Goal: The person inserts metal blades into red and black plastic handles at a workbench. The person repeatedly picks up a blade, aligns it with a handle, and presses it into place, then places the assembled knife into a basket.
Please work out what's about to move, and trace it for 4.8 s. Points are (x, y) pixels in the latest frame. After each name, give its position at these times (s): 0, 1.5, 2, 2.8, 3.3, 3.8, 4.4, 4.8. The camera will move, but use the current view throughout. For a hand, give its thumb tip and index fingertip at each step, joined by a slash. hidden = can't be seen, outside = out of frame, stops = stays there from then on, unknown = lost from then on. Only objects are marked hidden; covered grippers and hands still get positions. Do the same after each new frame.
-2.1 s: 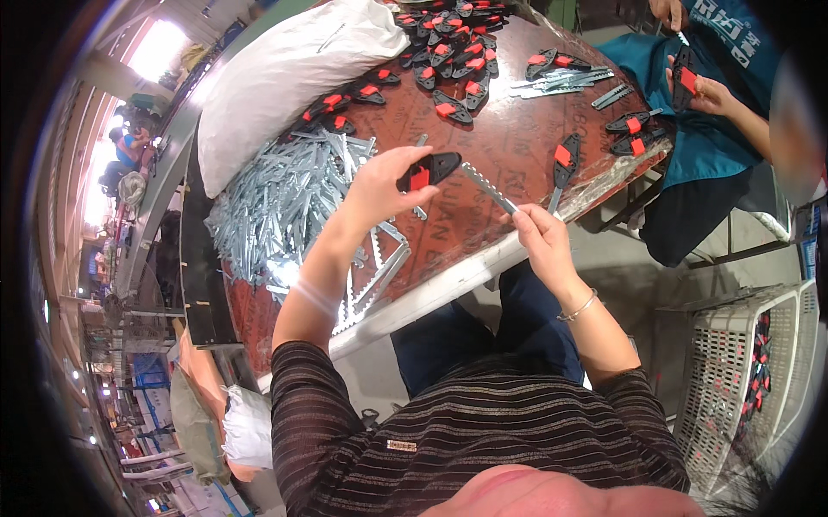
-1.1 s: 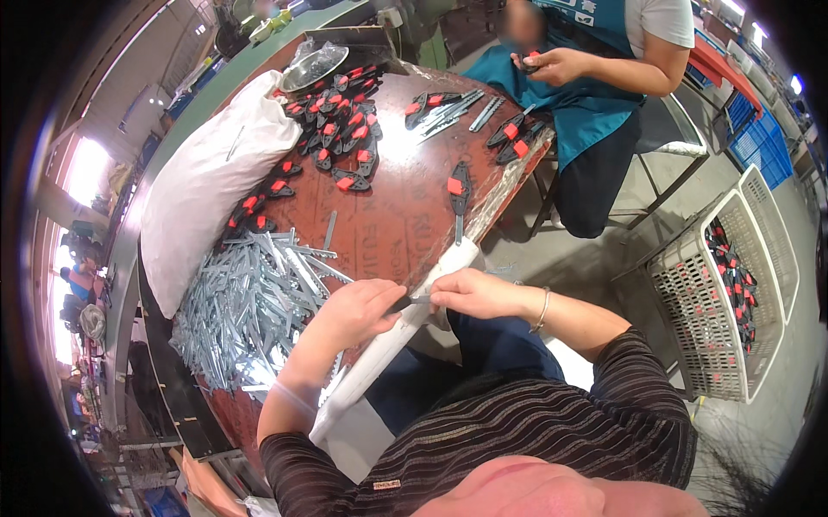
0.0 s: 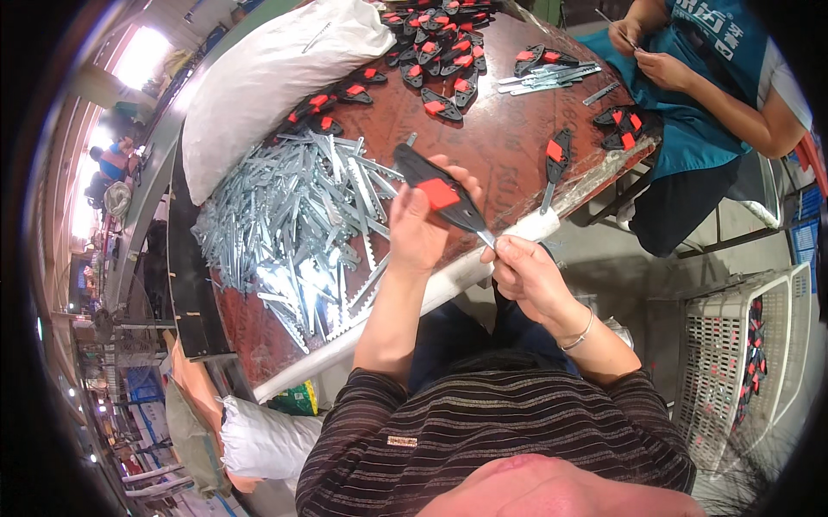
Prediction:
red and black plastic handle: (437, 190) (529, 153) stops
serrated metal blade: (486, 238) (505, 196) stops
red and black plastic handle: (441, 107) (441, 107) (437, 107) (424, 196) (413, 204) (421, 197) (424, 197) (464, 194)
serrated metal blade: hidden (473, 205) (448, 235) (453, 231) (455, 248) (468, 234) (486, 239) (497, 211)
left hand: (416, 192)/(444, 161) (425, 136)/(415, 119) (447, 119)/(436, 97) (420, 195)/(412, 175) (408, 197)/(409, 177) (401, 195)/(416, 166) (398, 199)/(421, 170) (420, 185)/(453, 161)
right hand: (502, 241)/(487, 260) (462, 206)/(471, 205) (454, 243)/(455, 232) (474, 247)/(474, 231) (476, 260)/(475, 246) (475, 248)/(477, 232) (495, 260)/(497, 219) (500, 235)/(504, 208)

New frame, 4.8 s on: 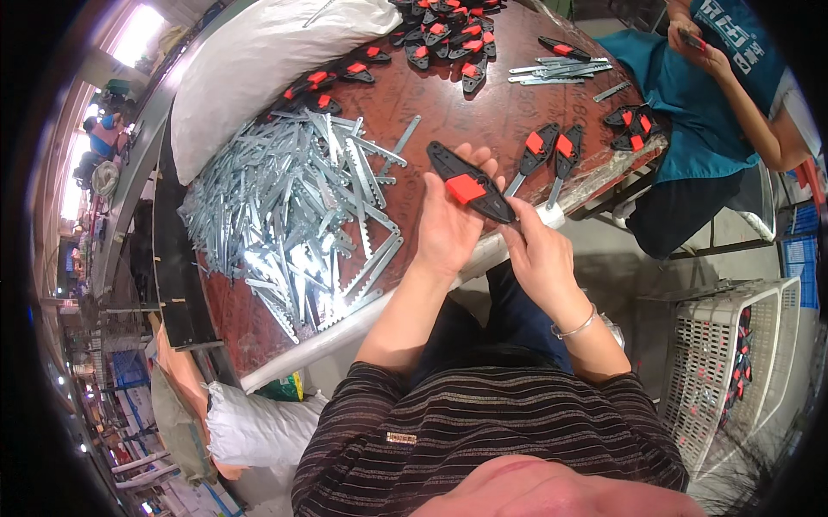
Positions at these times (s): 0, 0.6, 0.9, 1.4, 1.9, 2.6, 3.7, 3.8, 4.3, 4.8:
red and black plastic handle: (470, 184) (520, 122) stops
serrated metal blade: (505, 203) (521, 163) stops
red and black plastic handle: (472, 74) (472, 74) (472, 74) (472, 74) (481, 83) (371, 166) (419, 188) (416, 187) (432, 179) (488, 126)
serrated metal blade: hidden (382, 251) (387, 207) (439, 195) (440, 202) (459, 207) (486, 240) (480, 239) (473, 225) (489, 190)
left hand: (427, 172)/(462, 148) (303, 207)/(294, 197) (313, 200)/(306, 190) (435, 93)/(420, 82) (479, 88)/(474, 82) (362, 151)/(383, 138) (379, 180)/(424, 142) (378, 182)/(418, 144) (407, 167)/(437, 145) (496, 113)/(499, 121)
right hand: (507, 229)/(513, 201) (406, 240)/(406, 219) (413, 210)/(418, 202) (468, 217)/(468, 210) (472, 217)/(470, 207) (498, 233)/(488, 231) (506, 249)/(484, 257) (501, 251)/(480, 259) (484, 226)/(466, 237) (552, 169)/(580, 146)

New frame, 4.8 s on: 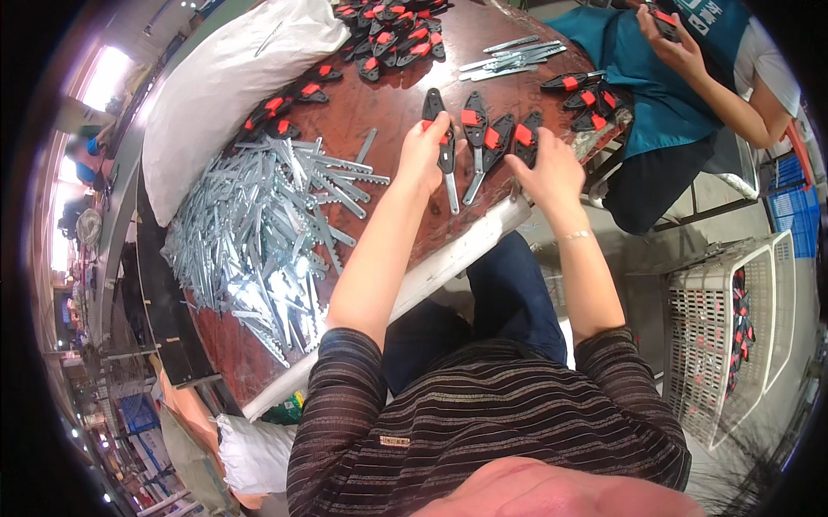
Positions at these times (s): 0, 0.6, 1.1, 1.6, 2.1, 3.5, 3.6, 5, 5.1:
red and black plastic handle: (497, 138) (479, 130) (454, 126) (413, 172) (591, 230) hidden hidden hidden hidden
red and black plastic handle: (474, 119) (459, 107) (407, 160) (395, 171) (582, 225) hidden hidden hidden hidden
serrated metal blade: (477, 160) (445, 169) (436, 206) hidden hidden hidden hidden hidden hidden
red and black plastic handle: (439, 129) (454, 110) (391, 166) (379, 181) (601, 238) hidden hidden hidden hidden
serrated metal blade: (452, 193) (429, 176) (429, 214) hidden hidden hidden hidden hidden hidden
assembled red and black knife: (527, 140) (485, 124) (457, 119) (422, 169) (599, 234) hidden hidden hidden hidden
bunch of red and black knives: (585, 93) (585, 93) (585, 93) (585, 93) (585, 93) (565, 86) (564, 85) (545, 46) (553, 54)
left hand: (448, 114)/(452, 122) (464, 135)/(445, 113) (410, 155)/(405, 142) (404, 163)/(413, 154) (547, 252)/(543, 199) (448, 181)/(445, 163) (447, 181)/(445, 164) (453, 186)/(451, 171) (452, 186)/(451, 171)
right hand: (512, 161)/(538, 134) (478, 154)/(498, 119) (464, 141)/(467, 116) (406, 214)/(430, 156) (575, 257)/(591, 213) (587, 104)/(569, 85) (585, 106)/(565, 84) (560, 63)/(550, 41) (562, 66)/(551, 44)

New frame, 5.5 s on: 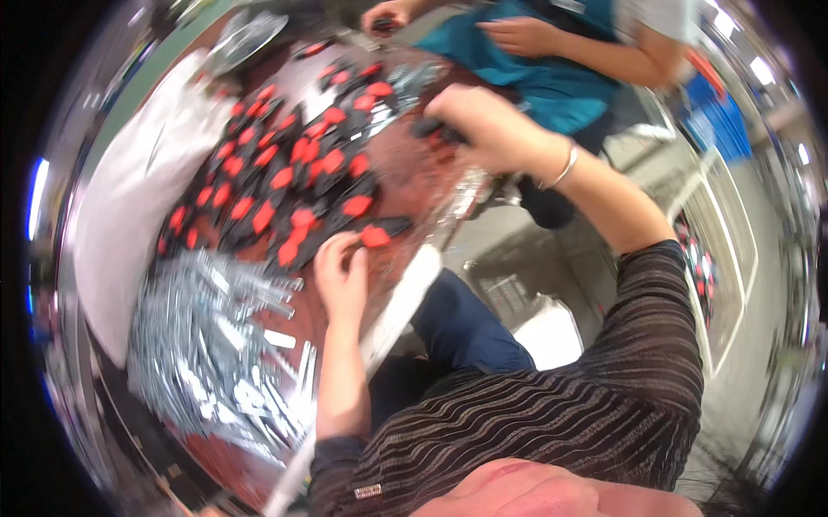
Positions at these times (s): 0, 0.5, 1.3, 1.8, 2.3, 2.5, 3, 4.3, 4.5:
bunch of red and black knives: (440, 131) (700, 213) hidden hidden hidden hidden hidden hidden hidden
pair of red and black knives: (477, 134) (477, 134) (464, 112) (456, 127) (702, 214) hidden hidden hidden hidden
red and black plastic handle: (379, 233) (379, 233) (379, 233) (379, 233) (379, 233) (379, 233) (364, 231) (262, 427) (264, 425)
left hand: (358, 253)/(353, 240) (348, 253)/(345, 242) (365, 256)/(362, 246) (357, 252)/(354, 242) (348, 253)/(347, 245) (354, 255)/(352, 247) (350, 354)/(348, 343) (250, 440)/(243, 410) (252, 437)/(246, 409)
right hand: (459, 136)/(434, 110) (701, 224)/(708, 203) (475, 119)/(467, 99) (462, 139)/(465, 112) (700, 223)/(705, 203) (643, 212)/(652, 187) (375, 244)/(368, 206) (317, 360)/(297, 354) (320, 350)/(306, 341)

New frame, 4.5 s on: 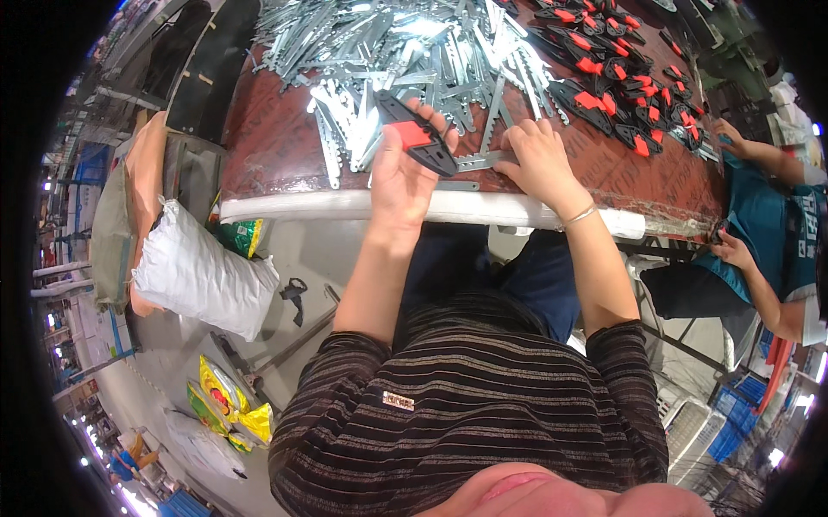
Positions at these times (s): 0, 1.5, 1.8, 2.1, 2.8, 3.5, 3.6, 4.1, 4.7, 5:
red and black plastic handle: (415, 133) (512, 147) (544, 143) (620, 165) (635, 169) stops
serrated metal blade: (479, 159) (533, 206) (566, 195) (602, 193) (667, 190) stops
red and black plastic handle: (581, 103) (581, 103) (581, 103) (581, 103) (580, 101) (549, 114) (547, 114) (550, 121) (578, 149) (575, 152)
serrated metal blade: hidden hidden hidden (495, 164) (523, 169) (582, 198) (581, 198) (580, 206) (606, 219) (611, 208)
left hand: (381, 125)/(412, 106) (494, 131)/(521, 117) (495, 122)/(521, 111) (448, 110)/(450, 95) (571, 108)/(579, 82) (548, 101)/(559, 101) (546, 101)/(556, 98) (556, 116)/(562, 107) (582, 140)/(602, 127) (582, 141)/(598, 128)
right hand: (506, 164)/(511, 147) (548, 206)/(539, 211) (580, 197)/(569, 193) (623, 186)/(632, 174) (545, 184)/(544, 176) (590, 235)/(580, 224) (588, 235)/(578, 224) (582, 234)/(576, 225) (610, 227)/(596, 230) (612, 205)/(609, 204)

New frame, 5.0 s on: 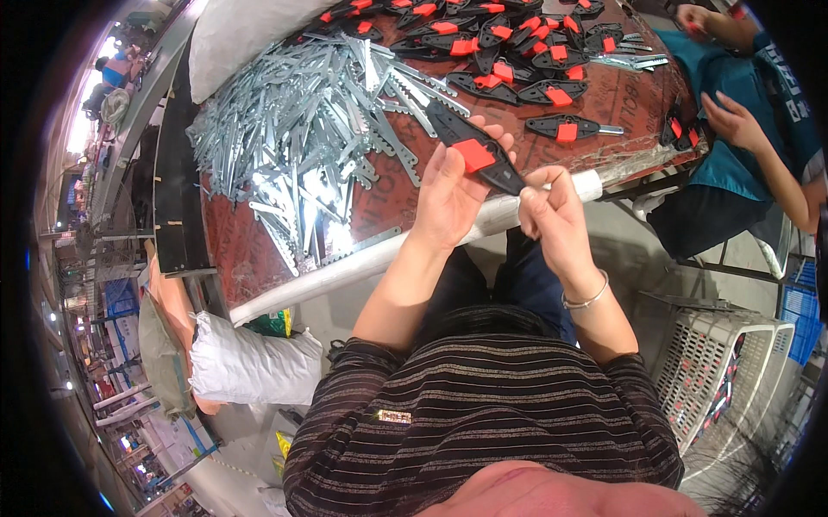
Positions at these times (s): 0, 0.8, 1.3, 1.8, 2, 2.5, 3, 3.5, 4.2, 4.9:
red and black plastic handle: (474, 150) (546, 159) stops
serrated metal blade: (527, 193) (594, 152) (594, 152) (594, 152) (594, 152) (594, 152) (594, 152) (594, 152) (594, 152) hidden
red and black plastic handle: (554, 94) (554, 94) (554, 94) (553, 92) (545, 89) (498, 110) (464, 129) (497, 158) (502, 141) (550, 132)
serrated metal blade: hidden (386, 143) (498, 160) (573, 188) (579, 200) (552, 208) (526, 216) (536, 214) (531, 199) (590, 154)
left hand: (450, 147)/(476, 117) (348, 164)/(340, 150) (476, 178)/(487, 170) (556, 107)/(551, 76) (550, 100)/(545, 72) (468, 90)/(511, 82) (434, 125)/(468, 99) (470, 148)/(501, 126) (476, 135)/(508, 121) (401, 136)/(401, 123)
right hand: (530, 188)/(531, 186) (404, 159)/(419, 148) (491, 200)/(499, 198) (586, 228)/(583, 223) (592, 240)/(582, 235) (578, 248)/(564, 244) (561, 250)/(543, 256) (543, 213)/(525, 223) (535, 201)/(515, 203) (591, 157)/(594, 151)

